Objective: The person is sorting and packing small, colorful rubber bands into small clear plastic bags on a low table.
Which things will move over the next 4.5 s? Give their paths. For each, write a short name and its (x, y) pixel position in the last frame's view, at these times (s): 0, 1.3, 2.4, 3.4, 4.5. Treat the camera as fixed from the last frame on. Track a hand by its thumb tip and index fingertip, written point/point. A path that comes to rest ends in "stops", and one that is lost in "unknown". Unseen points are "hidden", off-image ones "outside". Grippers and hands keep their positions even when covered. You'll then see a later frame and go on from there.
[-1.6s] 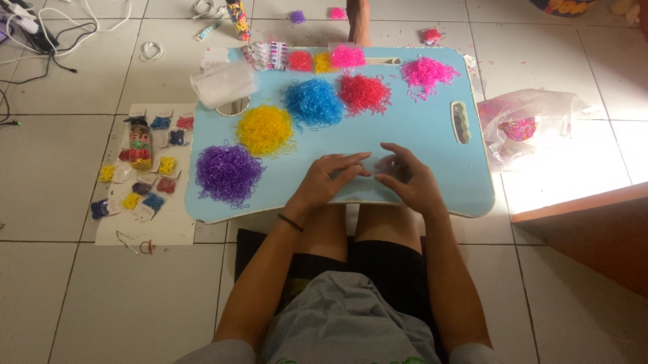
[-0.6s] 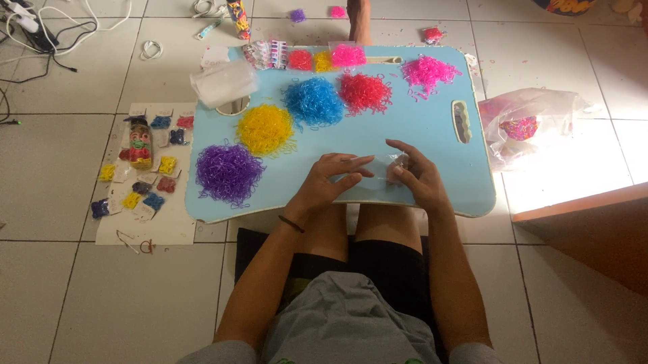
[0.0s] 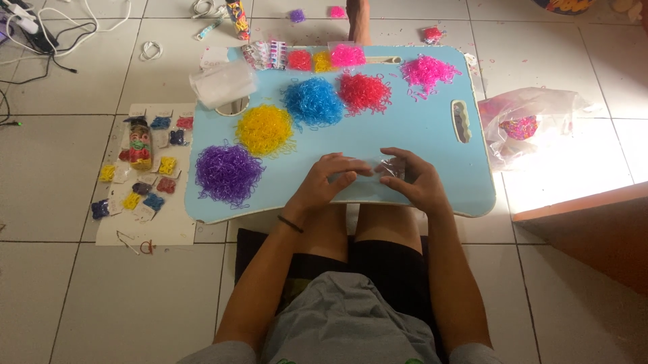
small clear plastic bag: (387, 168) (386, 169) (383, 177) (387, 163) (334, 155)
left hand: (355, 173)/(369, 164) (356, 178)/(375, 163) (364, 185)/(374, 177) (387, 156)/(394, 148) (350, 160)/(347, 146)
right hand: (380, 184)/(383, 151) (384, 180)/(383, 154) (376, 190)/(377, 169) (385, 179)/(384, 161) (385, 180)/(382, 158)

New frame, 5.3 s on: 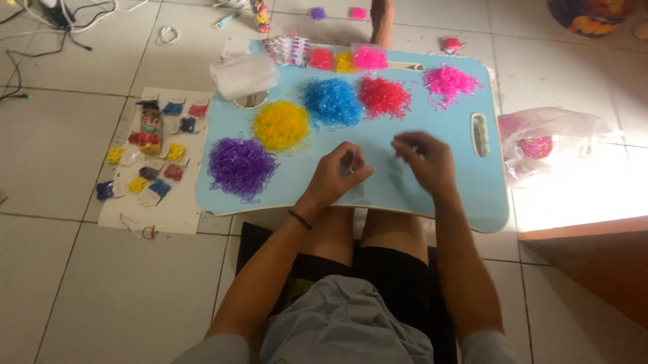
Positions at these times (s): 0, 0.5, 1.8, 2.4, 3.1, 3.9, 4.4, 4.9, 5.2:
small clear plastic bag: (349, 162) (351, 163) (384, 149) (387, 153) (391, 120) (390, 120) (388, 119) (399, 139) (403, 160)
left hand: (371, 170)/(362, 163) (373, 174)/(363, 167) (381, 176)/(389, 174) (385, 174)/(395, 177) (405, 131)/(404, 126) (408, 132)/(409, 116) (408, 131)/(407, 114) (414, 158)/(415, 137) (403, 190)/(402, 179)
right hand: (394, 146)/(397, 139) (321, 107)/(326, 94) (325, 86)/(325, 86) (325, 88)/(321, 89) (394, 83)/(390, 82) (383, 109)/(380, 114) (389, 107)/(378, 113) (396, 59)/(389, 53) (347, 101)/(338, 88)

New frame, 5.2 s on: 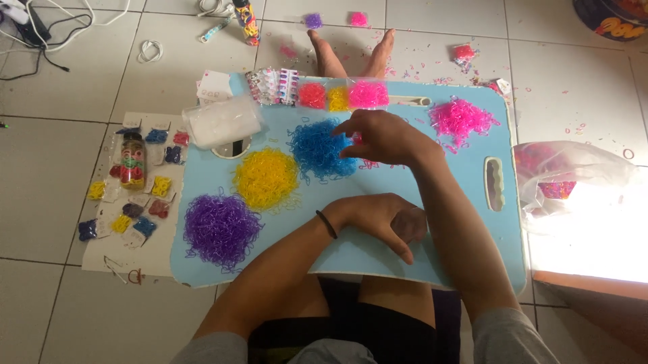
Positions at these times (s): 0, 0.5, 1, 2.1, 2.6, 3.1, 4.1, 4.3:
small clear plastic bag: (409, 223) (404, 223) (407, 220) (407, 219) (388, 166) stops
left hand: (409, 264)/(408, 243) (401, 260)/(405, 241) (410, 258)/(405, 240) (405, 252)/(409, 235) (414, 185)/(404, 160) (411, 171)/(396, 149) stops
right hand: (344, 152)/(334, 134) (342, 144)/(335, 137) (343, 141)/(334, 139) (344, 140)/(339, 133) (409, 134)/(409, 125) (391, 145)/(380, 136) (388, 158)/(379, 144) (388, 156)/(378, 145)

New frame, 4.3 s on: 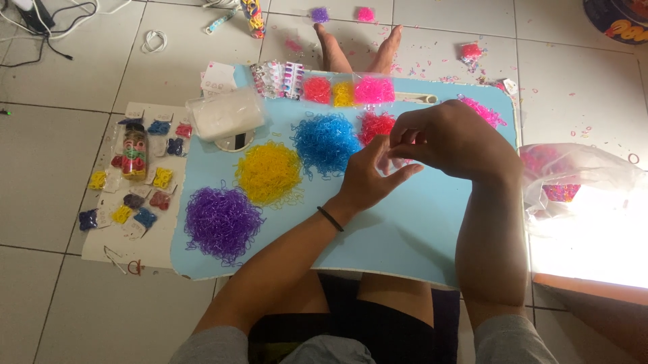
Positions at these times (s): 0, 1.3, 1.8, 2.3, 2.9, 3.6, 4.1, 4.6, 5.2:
small clear plastic bag: (393, 161) (389, 165) (408, 202) (405, 235) (403, 234) (405, 233) (404, 232) (405, 232) (405, 196)
left hand: (416, 169)/(404, 147) (411, 173)/(400, 147) (424, 226)/(432, 197) (393, 272)/(420, 258) (394, 268)/(417, 254) (395, 267)/(418, 254) (396, 267)/(416, 253) (397, 266)/(418, 250) (424, 225)/(424, 202)
right hand: (395, 152)/(385, 140) (390, 168)/(385, 169) (390, 113)/(383, 104) (344, 146)/(335, 133) (341, 135)/(336, 132) (342, 138)/(334, 134) (346, 134)/(336, 131) (346, 136)/(338, 135) (408, 123)/(404, 114)

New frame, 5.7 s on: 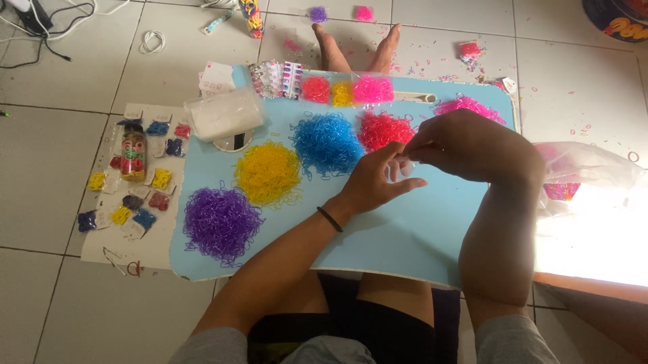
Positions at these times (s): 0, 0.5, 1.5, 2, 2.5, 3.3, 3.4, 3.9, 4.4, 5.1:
small clear plastic bag: (398, 169) (398, 168) (402, 196) (319, 216) (320, 216) (321, 215) (320, 215) (319, 215) (319, 210) (322, 208)
left hand: (424, 185)/(411, 155) (424, 184)/(412, 144) (421, 204)/(418, 182) (346, 225)/(329, 204) (346, 224)/(328, 202) (346, 222)/(328, 203) (347, 223)/(328, 203) (347, 226)/(329, 206) (348, 221)/(329, 201) (348, 218)/(331, 198)
right hand: (412, 157)/(414, 159) (411, 155)/(412, 159) (451, 137)/(443, 152) (399, 202)/(399, 199) (361, 168)/(363, 168) (355, 174)/(358, 169) (358, 174)/(360, 171) (357, 172)/(358, 169) (357, 166)/(360, 160) (359, 165)/(359, 164)

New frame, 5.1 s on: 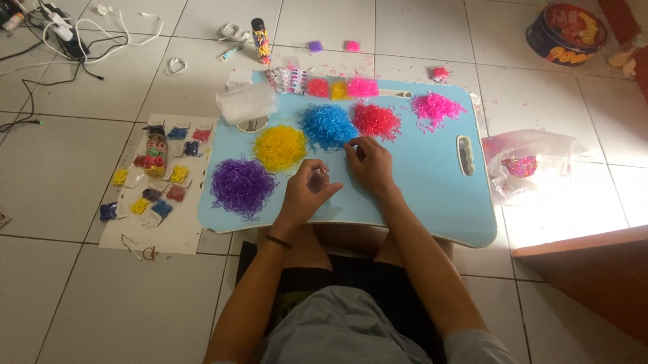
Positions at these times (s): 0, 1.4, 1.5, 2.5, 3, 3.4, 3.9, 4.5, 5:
right hand: (348, 146)/(348, 146) (351, 145)/(350, 144) (350, 144)/(349, 143) (349, 139)/(347, 133) (350, 140)/(348, 134) (351, 139)/(347, 132) (355, 137)/(349, 130) (349, 140)/(349, 135) (344, 143)/(349, 137)

